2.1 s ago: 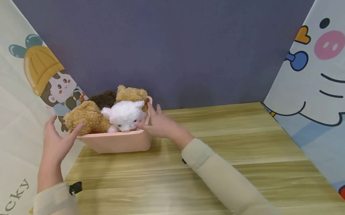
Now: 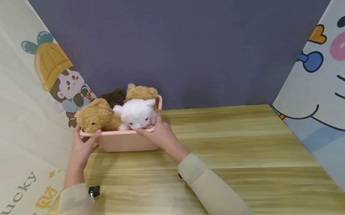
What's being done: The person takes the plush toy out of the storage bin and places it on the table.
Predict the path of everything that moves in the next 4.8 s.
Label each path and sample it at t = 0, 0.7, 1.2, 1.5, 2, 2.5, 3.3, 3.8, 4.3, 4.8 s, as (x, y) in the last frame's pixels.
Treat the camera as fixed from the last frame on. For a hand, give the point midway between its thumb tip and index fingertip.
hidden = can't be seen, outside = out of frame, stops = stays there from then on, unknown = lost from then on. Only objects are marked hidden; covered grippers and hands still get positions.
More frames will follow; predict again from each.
pink plastic storage bin: (124, 133) (131, 133) stops
white teddy bear: (136, 116) (136, 116) (140, 115) (139, 116) (142, 114) (149, 107) (170, 84) (202, 73) (202, 97) (196, 110)
left hand: (89, 127) (96, 127) stops
right hand: (150, 118) (158, 115) (141, 108) (142, 110) (146, 106) (154, 97) (185, 71) (219, 63) (211, 81) (202, 91)

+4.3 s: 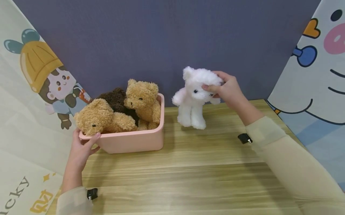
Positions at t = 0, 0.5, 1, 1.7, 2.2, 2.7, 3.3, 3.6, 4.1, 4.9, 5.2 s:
white teddy bear: (195, 97) (190, 110) (187, 112) (185, 107) (185, 105) (184, 101) stops
right hand: (206, 79) (197, 89) (192, 97) (189, 88) (193, 85) (191, 74) (159, 67) (146, 74) (137, 85) (137, 90) (139, 89)

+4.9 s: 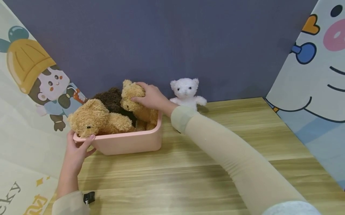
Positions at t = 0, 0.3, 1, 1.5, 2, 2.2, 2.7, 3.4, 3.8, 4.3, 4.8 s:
tan teddy bear: (141, 108) (141, 107) (141, 104) (142, 97) (146, 86) (149, 82) (162, 70) (182, 71) (190, 77) (213, 90) (238, 93)
right hand: (133, 89) (135, 89) (136, 84) (135, 71) (148, 53) (155, 49) (179, 38) (208, 45) (219, 53) (246, 69) (259, 74)

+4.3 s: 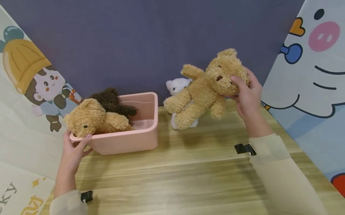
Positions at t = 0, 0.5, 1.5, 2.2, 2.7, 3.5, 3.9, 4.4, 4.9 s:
tan teddy bear: (208, 88) (231, 91) (231, 99) (229, 99) (228, 99) (226, 97) (225, 96) stops
right hand: (238, 69) (250, 73) (241, 80) (237, 84) (237, 84) (236, 80) (235, 76) (235, 73) (234, 71)

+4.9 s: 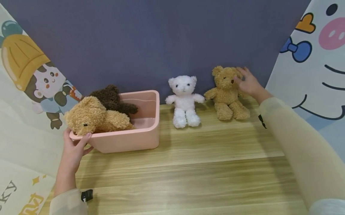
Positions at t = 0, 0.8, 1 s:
right hand: (239, 70) (231, 52) (220, 49)

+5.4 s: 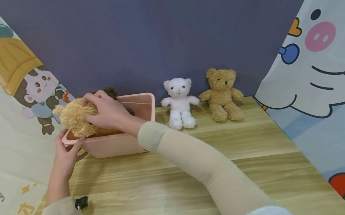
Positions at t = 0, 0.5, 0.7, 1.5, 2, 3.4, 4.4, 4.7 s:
tan teddy bear: (88, 119) (95, 107) (101, 100) (178, 94) (195, 116) (184, 136) (183, 133) (183, 134)
right hand: (82, 113) (88, 91) (106, 82) (222, 99) (218, 108) (192, 117) (188, 103) (187, 102)

